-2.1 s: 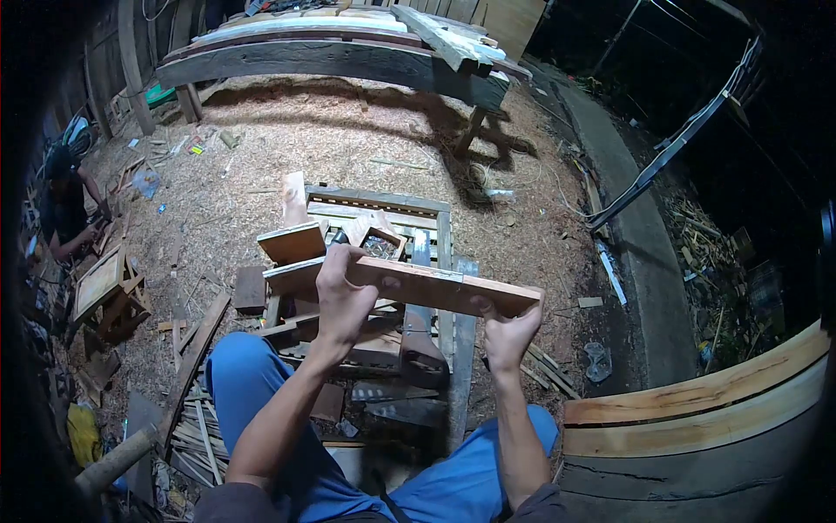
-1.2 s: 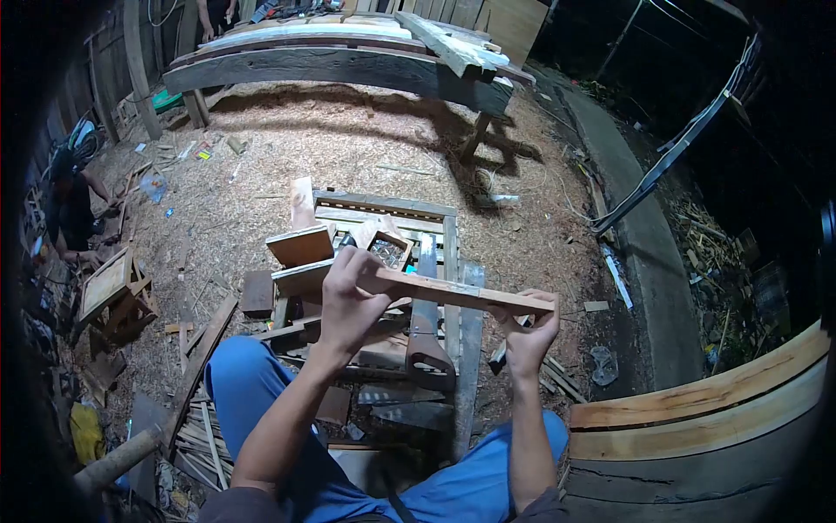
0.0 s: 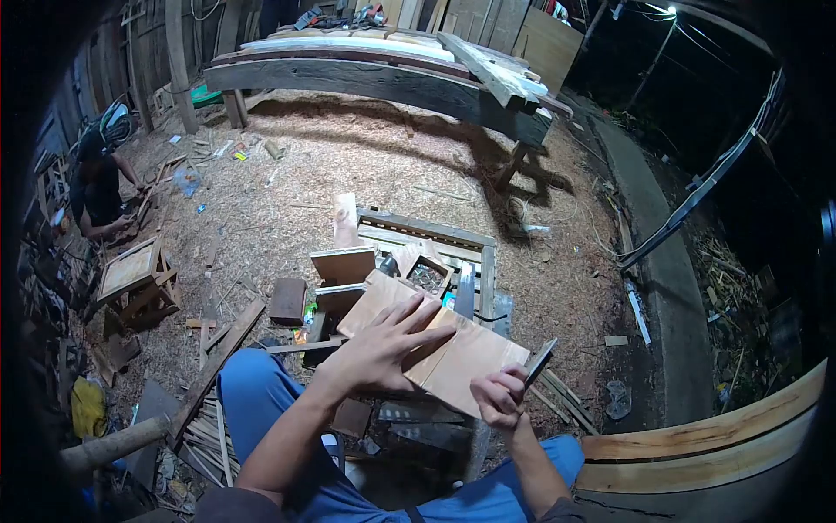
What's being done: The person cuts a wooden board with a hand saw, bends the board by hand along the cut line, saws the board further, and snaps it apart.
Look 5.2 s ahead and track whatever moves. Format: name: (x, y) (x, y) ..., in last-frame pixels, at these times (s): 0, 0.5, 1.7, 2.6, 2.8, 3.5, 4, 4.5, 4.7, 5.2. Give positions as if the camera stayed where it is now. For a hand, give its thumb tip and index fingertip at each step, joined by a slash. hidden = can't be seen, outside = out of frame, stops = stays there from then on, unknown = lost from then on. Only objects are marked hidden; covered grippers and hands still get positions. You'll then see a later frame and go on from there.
light brown wooden board: (434, 344) (427, 349) (454, 340) (422, 340) (411, 336) (384, 319) (395, 320) (462, 347) (482, 361) (485, 366)
hand saw with wooden handle: (465, 294) (465, 294) (465, 294) (465, 294) (465, 294) (465, 294) (487, 346) (551, 343) (537, 357) (515, 358)
left hand: (420, 393)/(453, 324) (423, 398)/(450, 330) (435, 384)/(474, 326) (419, 379)/(439, 336) (422, 381)/(428, 332) (403, 359)/(394, 311) (414, 358)/(400, 306) (469, 383)/(477, 331) (486, 393)/(494, 345) (491, 393)/(496, 341)
right hand: (475, 386)/(479, 397) (487, 379)/(489, 376) (475, 396)/(481, 349) (455, 383)/(471, 341) (461, 376)/(479, 336) (437, 404)/(445, 369) (478, 374)/(497, 347) (556, 387)/(564, 377) (538, 392)/(546, 382) (509, 379)/(512, 371)

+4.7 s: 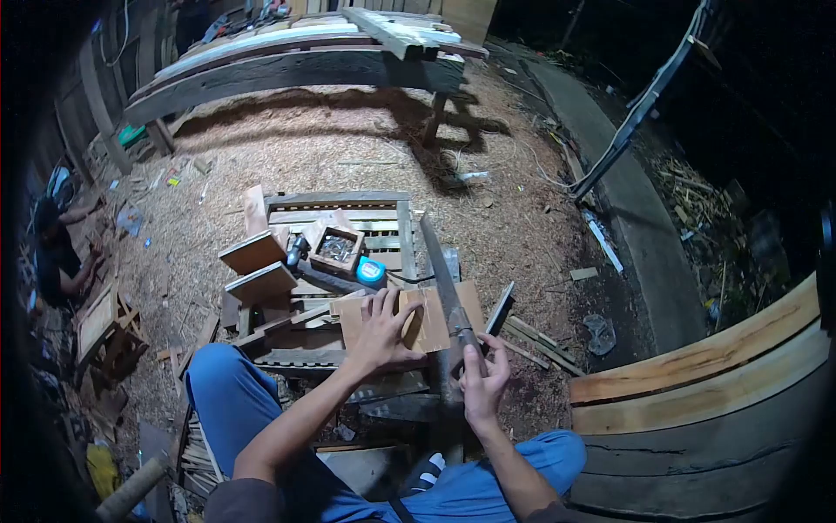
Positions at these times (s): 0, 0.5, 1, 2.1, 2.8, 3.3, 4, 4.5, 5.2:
hand saw with wooden handle: (451, 307) (445, 312) (466, 312) (419, 330) (428, 340) (428, 333) (423, 343) (433, 337) (430, 355)
left hand: (421, 357)/(416, 303) (428, 356)/(420, 298) (428, 369)/(422, 316) (414, 313)/(408, 296) (409, 310)/(405, 297) (418, 317)/(414, 305) (415, 314)/(410, 305) (414, 315)/(409, 303) (418, 308)/(409, 299)
right hand: (469, 346)/(480, 333) (442, 337)/(447, 327) (464, 339)/(470, 328) (448, 374)/(452, 364) (448, 390)/(454, 381) (444, 376)/(449, 368) (447, 400)/(453, 392) (456, 381)/(458, 377) (454, 405)/(459, 390)

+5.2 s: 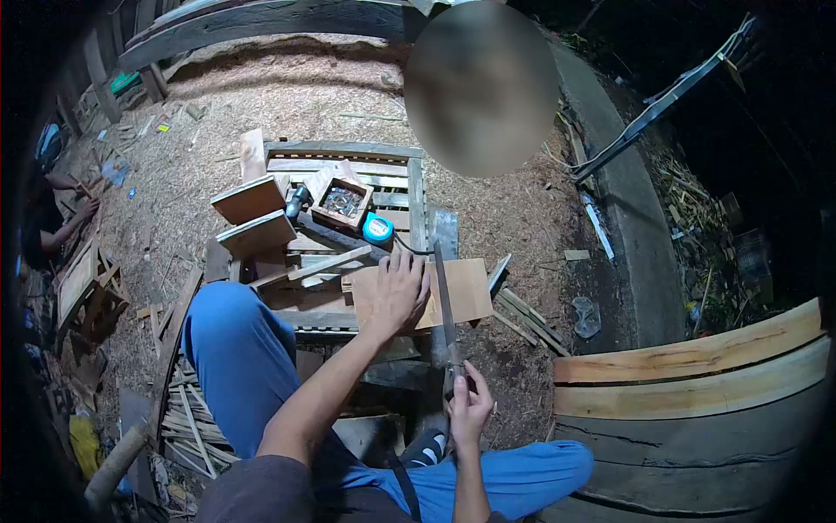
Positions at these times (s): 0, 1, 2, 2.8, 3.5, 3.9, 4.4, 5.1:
hand saw with wooden handle: (448, 327) (483, 337) (479, 361) (470, 351) (470, 317) (475, 321) (473, 305) (456, 296)
right hand: (459, 379)/(464, 363) (500, 392)/(505, 377) (499, 398)/(501, 387) (482, 396)/(489, 377) (497, 357)/(499, 347) (495, 353)/(498, 341) (498, 331)/(501, 322) (470, 325)/(475, 314)

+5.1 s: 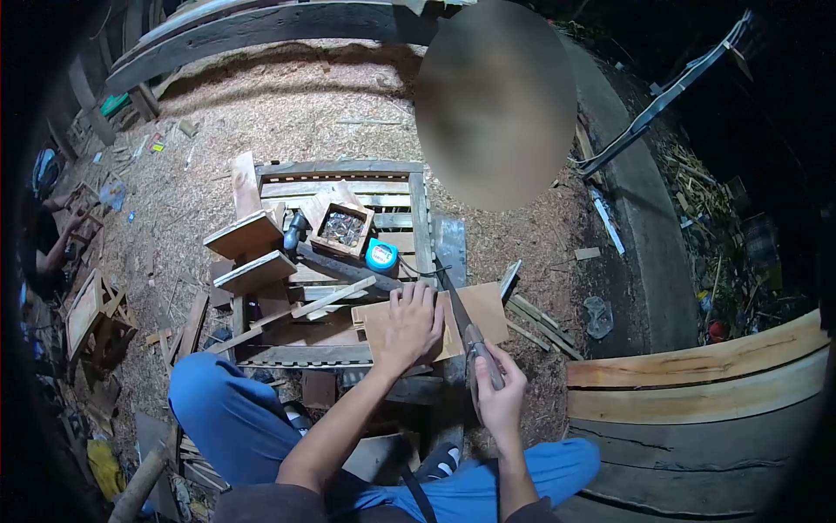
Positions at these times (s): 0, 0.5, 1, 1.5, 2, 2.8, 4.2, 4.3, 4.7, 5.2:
hand saw with wooden handle: (466, 329) (470, 333) (477, 337) (473, 342) (467, 347) (496, 369) (496, 386) (500, 384) (507, 376) (507, 370)
right hand: (481, 360)/(486, 346) (476, 372)/(484, 353) (480, 377)/(485, 354) (471, 383)/(483, 361) (464, 389)/(478, 369) (514, 418)/(518, 395) (521, 430)/(523, 409) (528, 424)/(527, 405) (540, 407)/(530, 393) (544, 401)/(530, 391)

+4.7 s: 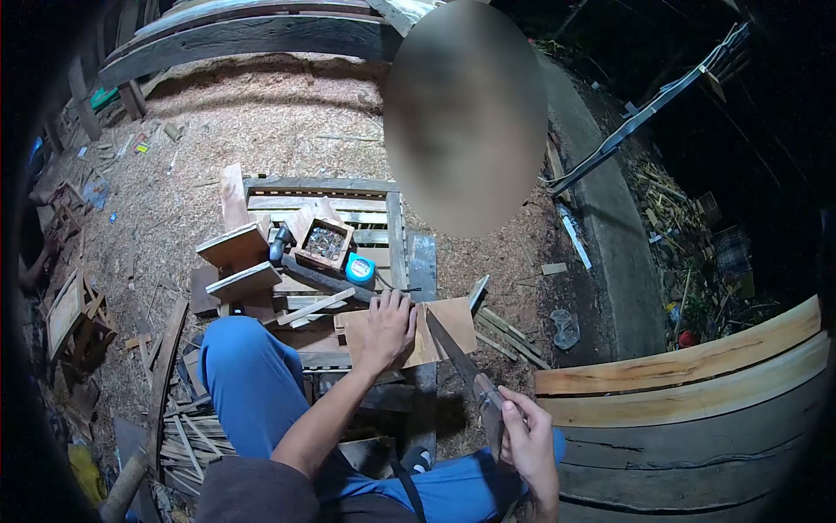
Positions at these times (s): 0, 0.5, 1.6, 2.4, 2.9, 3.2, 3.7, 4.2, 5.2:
light brown wooden board: (408, 333) (408, 334) (409, 333) (410, 333) (411, 331) (412, 332) (410, 333) (407, 333) (271, 334)
hand saw with wooden handle: (475, 377) (475, 370) (478, 365) (471, 379) (471, 382) (458, 390) (464, 391) (483, 350) (389, 304)
left hand: (414, 310)/(408, 305) (415, 311)/(407, 303) (415, 310)/(411, 302) (414, 311)/(408, 304) (414, 314)/(411, 302) (415, 312)/(411, 300) (416, 312)/(410, 302) (436, 340)/(418, 298) (301, 381)/(270, 297)
right hand: (506, 402)/(497, 391) (509, 397)/(497, 390) (515, 392)/(501, 385) (488, 417)/(489, 404) (484, 427)/(490, 410) (466, 439)/(474, 423) (477, 438)/(485, 418) (490, 396)/(497, 377) (392, 348)/(404, 314)

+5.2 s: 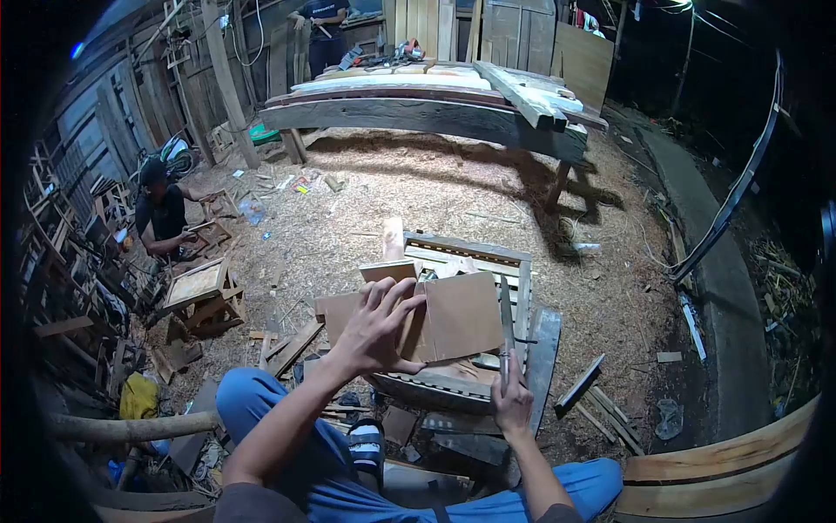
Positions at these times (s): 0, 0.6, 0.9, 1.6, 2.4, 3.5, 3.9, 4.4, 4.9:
light brown wooden board: (413, 323) (459, 295) (460, 296) (459, 283) (467, 276) stops
left hand: (421, 368)/(421, 295) (463, 350)/(469, 291) (474, 342)/(489, 307) (452, 291)/(457, 277) (445, 298)/(455, 289) (453, 304)/(450, 307) (453, 308)/(449, 309) (458, 309)/(456, 310) (449, 303)/(457, 297)
right hand: (501, 378)/(517, 351) (552, 338)/(573, 311) (518, 282)/(527, 246) (492, 299)/(498, 286) (488, 315)/(495, 311) (486, 312)/(493, 301) (488, 314)/(495, 306) (505, 304)/(509, 294) (488, 321)/(490, 299)

